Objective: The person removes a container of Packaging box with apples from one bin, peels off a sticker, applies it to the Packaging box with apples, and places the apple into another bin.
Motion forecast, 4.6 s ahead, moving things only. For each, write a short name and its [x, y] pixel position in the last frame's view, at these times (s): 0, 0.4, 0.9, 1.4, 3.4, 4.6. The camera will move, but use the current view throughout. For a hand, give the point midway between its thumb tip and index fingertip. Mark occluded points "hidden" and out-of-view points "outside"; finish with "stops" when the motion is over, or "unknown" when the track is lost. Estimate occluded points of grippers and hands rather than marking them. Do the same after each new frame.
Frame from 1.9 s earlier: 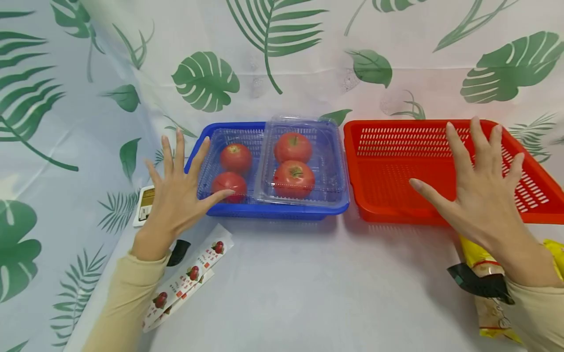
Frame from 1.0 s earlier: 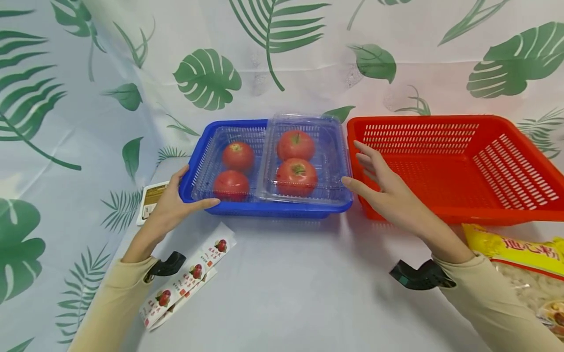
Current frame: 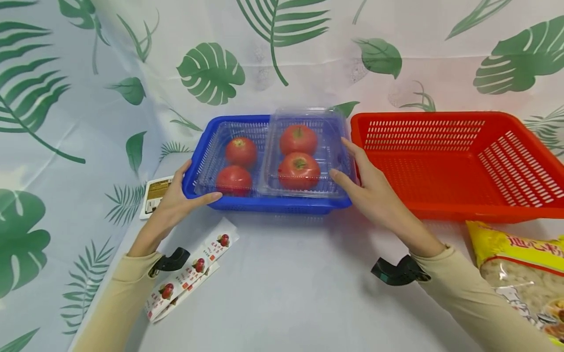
clear plastic clamshell box with two red fruits: [306, 154] [306, 152] [304, 148] [301, 147] hidden [317, 273]
right hand: [345, 154] [348, 146] [345, 145] [340, 140] unknown

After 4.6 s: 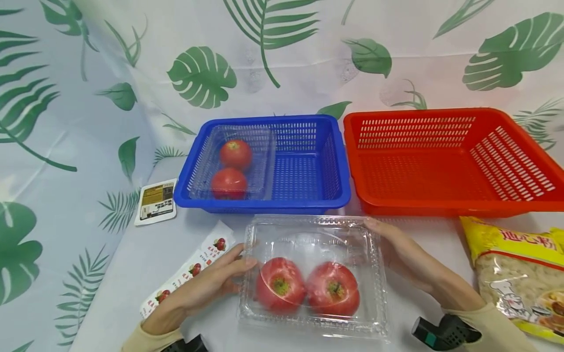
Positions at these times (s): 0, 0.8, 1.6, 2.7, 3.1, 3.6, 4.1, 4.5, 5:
clear plastic clamshell box with two red fruits: [313, 274] [312, 261] stops
white strip of fruit stickers: [191, 271] [191, 271] [201, 270] [195, 280] [195, 280] [199, 282] [211, 266] [259, 212] [292, 210]
white fruit label sticker: [215, 247] [215, 247] [218, 246] [220, 253] [219, 251] [220, 249] [227, 227] [266, 174] [303, 171]
left hand: [266, 248] [269, 242] [226, 238] [208, 275] [207, 275] [216, 276] [231, 258] [273, 213] [313, 202]

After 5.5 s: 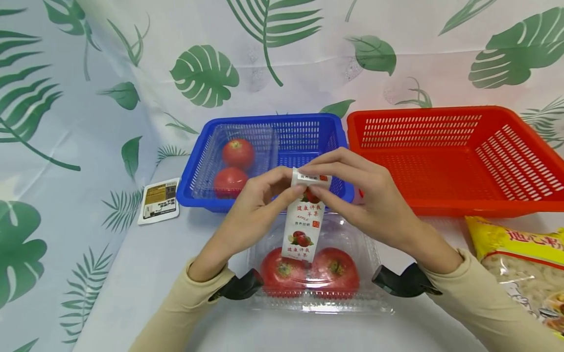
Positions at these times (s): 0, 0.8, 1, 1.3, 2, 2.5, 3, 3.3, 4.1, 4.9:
white strip of fruit stickers: [304, 214] [305, 211] [304, 215] [300, 215] [246, 214] [173, 237] [204, 278] [211, 273] [215, 268] [220, 254]
white fruit label sticker: [312, 177] [310, 171] [313, 171] [319, 167] [333, 167] [334, 171] [329, 180] [329, 182] [322, 193] [293, 225]
left hand: [315, 186] [314, 187] [315, 189] [311, 194] [246, 213] [177, 227] [216, 257] [227, 255] [227, 246] [303, 228]
right hand: [318, 185] [324, 177] [328, 175] [337, 166] [362, 161] [363, 165] [356, 171] [355, 175] [346, 188] [314, 234]

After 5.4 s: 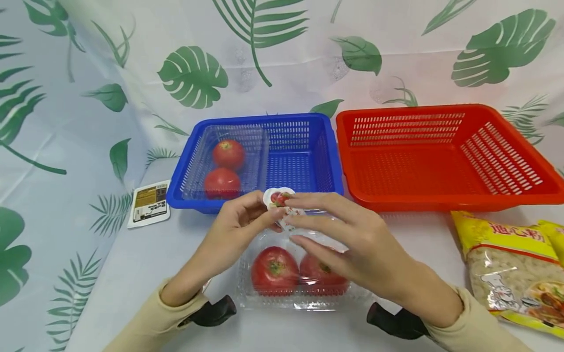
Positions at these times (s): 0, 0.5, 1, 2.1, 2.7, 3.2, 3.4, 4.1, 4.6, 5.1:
white fruit label sticker: [282, 206] [296, 237] [301, 252] stops
left hand: [294, 212] [302, 238] [306, 248] [304, 243] [304, 231] [296, 226] [298, 242] [303, 251] [298, 269] [298, 277]
right hand: [298, 232] [311, 232] [313, 250] [311, 242] [310, 230] [314, 231] [315, 248] [317, 249] [320, 267] [325, 276]

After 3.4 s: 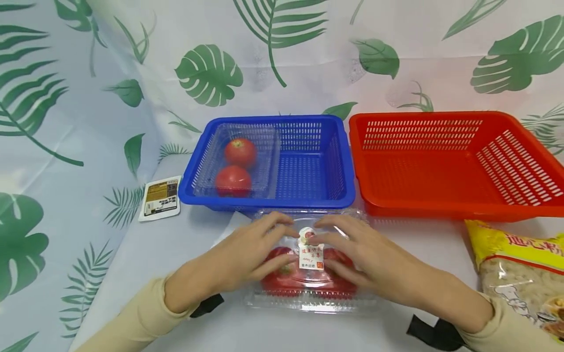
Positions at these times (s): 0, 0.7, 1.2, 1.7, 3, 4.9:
clear plastic clamshell box with two red fruits: [315, 261] [315, 261] [315, 261] [315, 261] [315, 265] [330, 236]
white fruit label sticker: [311, 249] [311, 250] [311, 250] [311, 250] [311, 259] [323, 216]
left hand: [308, 243] [313, 252] [308, 271] [308, 278] [271, 251] [279, 215]
right hand: [325, 251] [328, 251] [330, 269] [335, 279] [378, 237] [388, 230]

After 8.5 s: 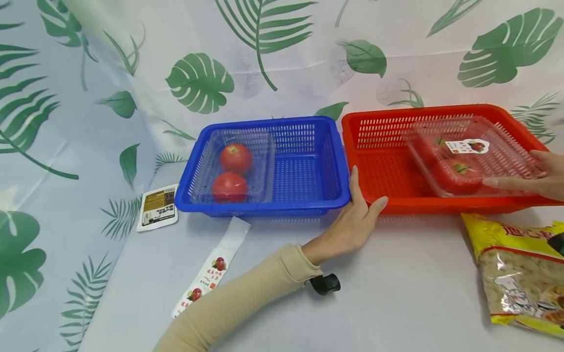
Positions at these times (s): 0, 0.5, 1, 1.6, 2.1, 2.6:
left hand: [378, 181] [378, 180] [378, 180] [363, 213] [211, 185] [204, 182]

